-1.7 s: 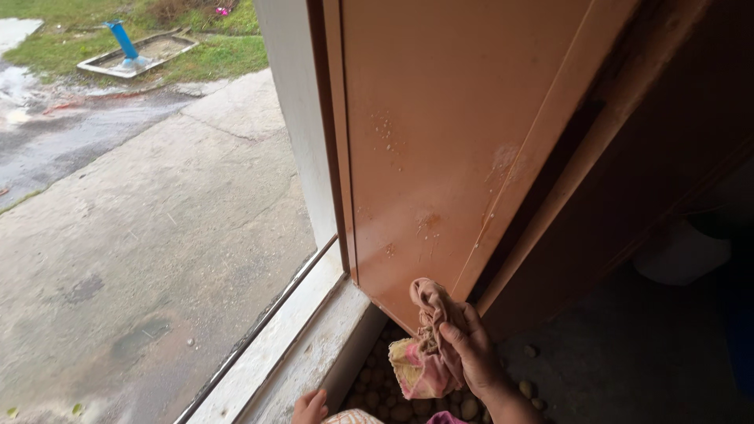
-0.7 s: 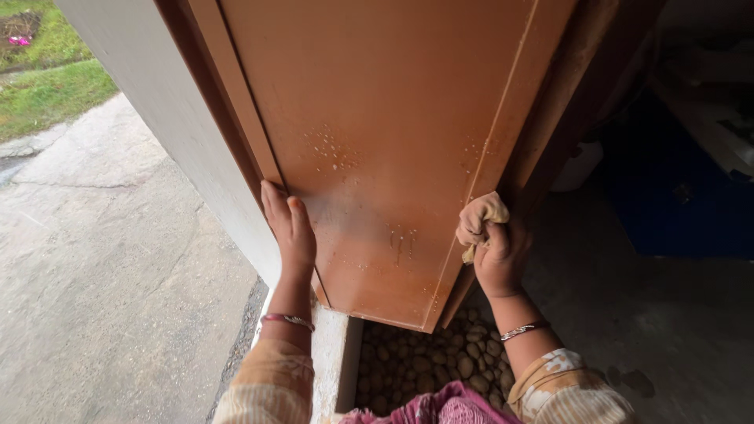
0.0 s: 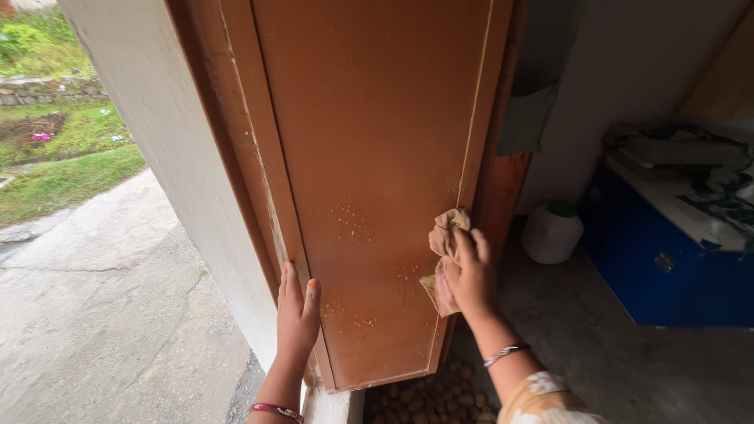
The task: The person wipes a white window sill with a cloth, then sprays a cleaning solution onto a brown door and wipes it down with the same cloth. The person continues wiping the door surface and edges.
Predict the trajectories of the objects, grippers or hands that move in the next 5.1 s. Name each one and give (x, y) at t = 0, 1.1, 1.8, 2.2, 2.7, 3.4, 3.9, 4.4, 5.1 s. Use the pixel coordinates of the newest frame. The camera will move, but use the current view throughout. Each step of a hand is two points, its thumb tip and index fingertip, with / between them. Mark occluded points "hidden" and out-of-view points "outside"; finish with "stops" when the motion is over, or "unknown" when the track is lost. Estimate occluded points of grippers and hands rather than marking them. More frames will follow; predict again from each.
beige and pink cloth: (447, 253) (463, 209) (459, 139) (454, 162) (458, 183) (474, 107) (469, 77) (464, 54) (466, 93)
left hand: (314, 280)/(288, 260) (324, 188)/(251, 170) (341, 183)/(293, 143) (332, 177)/(297, 135) (337, 181)/(306, 136) (335, 166)/(313, 136) (333, 157)/(305, 112) stops
right hand: (450, 259)/(458, 232) (459, 216)/(469, 186) (459, 139)/(474, 107) (453, 179)/(464, 142) (463, 181)/(473, 158) (479, 100)/(494, 68) (479, 63)/(488, 15) (489, 30)/outside (484, 70)/(491, 28)

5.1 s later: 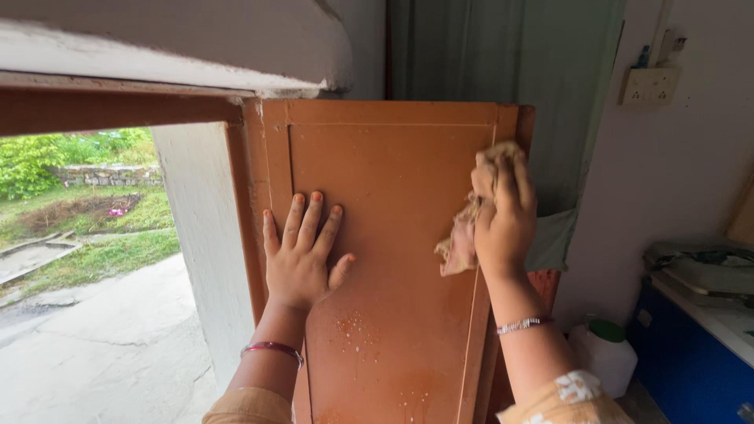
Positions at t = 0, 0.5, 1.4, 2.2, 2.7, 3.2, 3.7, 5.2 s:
beige and pink cloth: (479, 201) (420, 159) (494, 151) (461, 148) (469, 151) (415, 146) (464, 146) (372, 155)
right hand: (497, 183)/(501, 150) (439, 138)/(431, 104) (464, 86)/(468, 93) (453, 84)/(461, 83) (471, 84)/(486, 71) (408, 90)/(409, 73) (452, 79)/(457, 97) (359, 93)/(345, 98)

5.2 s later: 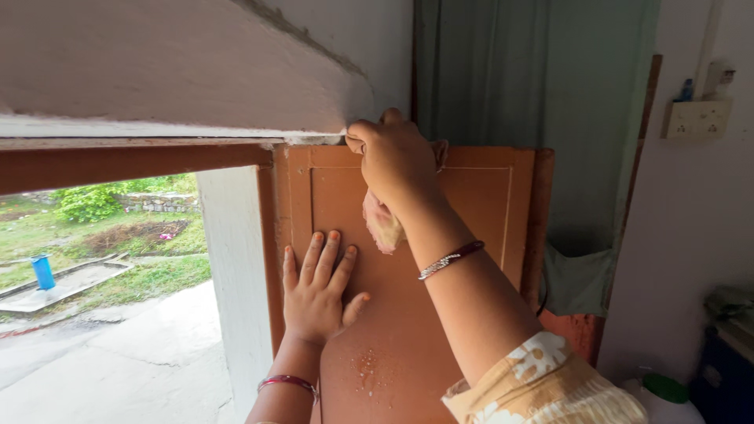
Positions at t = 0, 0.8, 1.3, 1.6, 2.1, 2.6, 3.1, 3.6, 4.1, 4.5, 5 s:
beige and pink cloth: (381, 198) (389, 198) (410, 202) (521, 192) (506, 212) (498, 213) (496, 212) (496, 230) (492, 238) (454, 216) (386, 208)
left hand: (369, 288)/(349, 246) (370, 290)/(349, 247) (367, 290)/(348, 248) (366, 290)/(348, 250) (365, 292)/(346, 250) (364, 293)/(345, 251) (360, 291)/(342, 249) (360, 291)/(342, 251) (355, 288)/(342, 250) (349, 287)/(333, 246) (347, 290)/(317, 244)
right hand: (369, 141)/(357, 145) (382, 149)/(368, 143) (403, 151)/(389, 136) (523, 133)/(509, 127) (506, 220)/(497, 190) (501, 217)/(493, 186) (497, 221)/(490, 191) (497, 239)/(491, 209) (498, 248)/(490, 214) (455, 217)/(450, 183) (383, 212)/(375, 184)

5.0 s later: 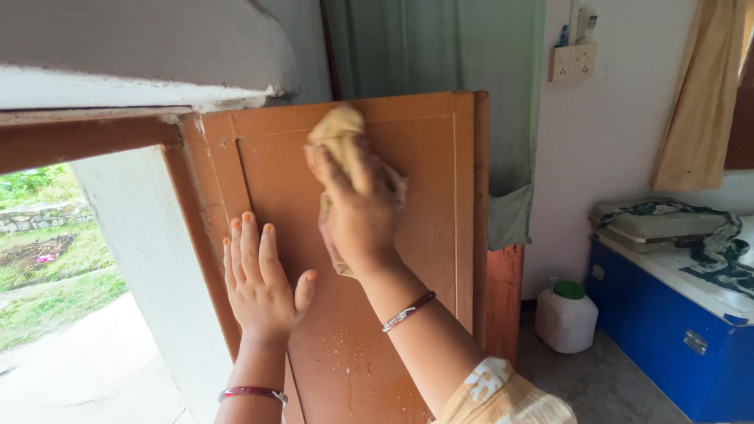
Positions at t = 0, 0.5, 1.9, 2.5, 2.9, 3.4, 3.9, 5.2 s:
beige and pink cloth: (339, 171) (353, 162) (447, 150) (301, 159) (234, 161) (220, 171) (423, 149) (299, 237)
left hand: (310, 266)/(266, 224) (319, 268)/(269, 226) (313, 265)/(259, 229) (300, 268)/(241, 231) (287, 275)/(235, 235) (284, 278)/(229, 237) (303, 276)/(254, 234) (288, 283)/(226, 243)
right hand: (336, 176)/(323, 146) (342, 171)/(330, 135) (442, 143)/(437, 107) (296, 177)/(274, 148) (236, 186)/(213, 164) (216, 187)/(194, 165) (429, 143)/(411, 114) (304, 247)/(297, 222)

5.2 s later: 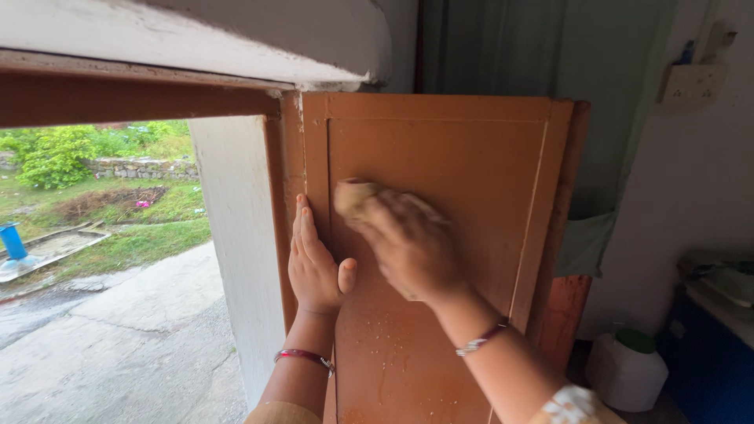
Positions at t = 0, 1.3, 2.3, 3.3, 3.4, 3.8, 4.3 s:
beige and pink cloth: (371, 214) (508, 197) (542, 184) (525, 193) (522, 195) (522, 194) (523, 159)
left hand: (353, 256)/(304, 209) (366, 257)/(317, 214) (370, 262)/(319, 221) (354, 249)/(311, 210) (350, 235)/(304, 200) (353, 226)/(305, 192) (355, 231)/(309, 193)
right hand: (374, 224)/(372, 199) (508, 208)/(504, 180) (546, 147)/(563, 135) (535, 193)/(531, 162) (535, 194)/(530, 162) (530, 197)/(528, 162) (532, 160)/(530, 122)

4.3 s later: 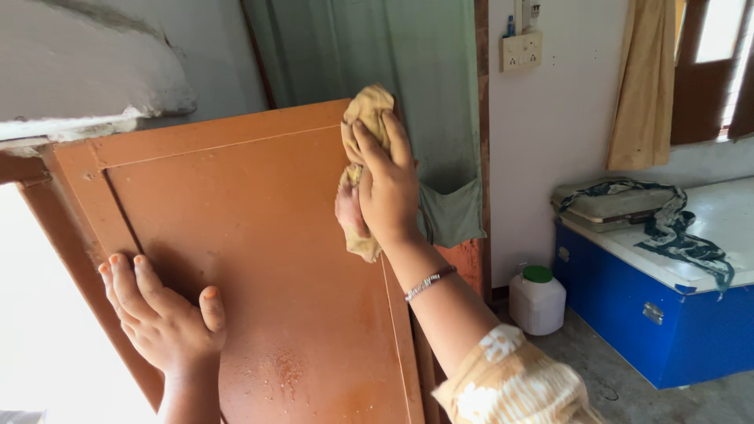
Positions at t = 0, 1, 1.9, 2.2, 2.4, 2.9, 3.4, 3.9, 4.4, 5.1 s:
beige and pink cloth: (363, 163) (361, 176) (322, 218) (359, 210) (288, 215) (83, 322) (101, 261) (55, 178) (23, 184) (44, 186)
left hand: (209, 284)/(138, 259) (209, 289)/(139, 262) (217, 295)/(149, 272) (227, 294)/(155, 273) (232, 297)/(159, 270) (89, 308)/(47, 289) (103, 279)/(91, 253) (72, 209)/(55, 180) (67, 200)/outside (81, 217)/(49, 173)
right hand: (372, 161)/(357, 126) (367, 179)/(352, 149) (323, 216)/(305, 187) (359, 211)/(344, 179) (286, 220)/(264, 192) (122, 291)/(92, 252) (150, 214)/(120, 173) (147, 216)/(124, 179) (151, 217)/(130, 182) (152, 217)/(130, 182)

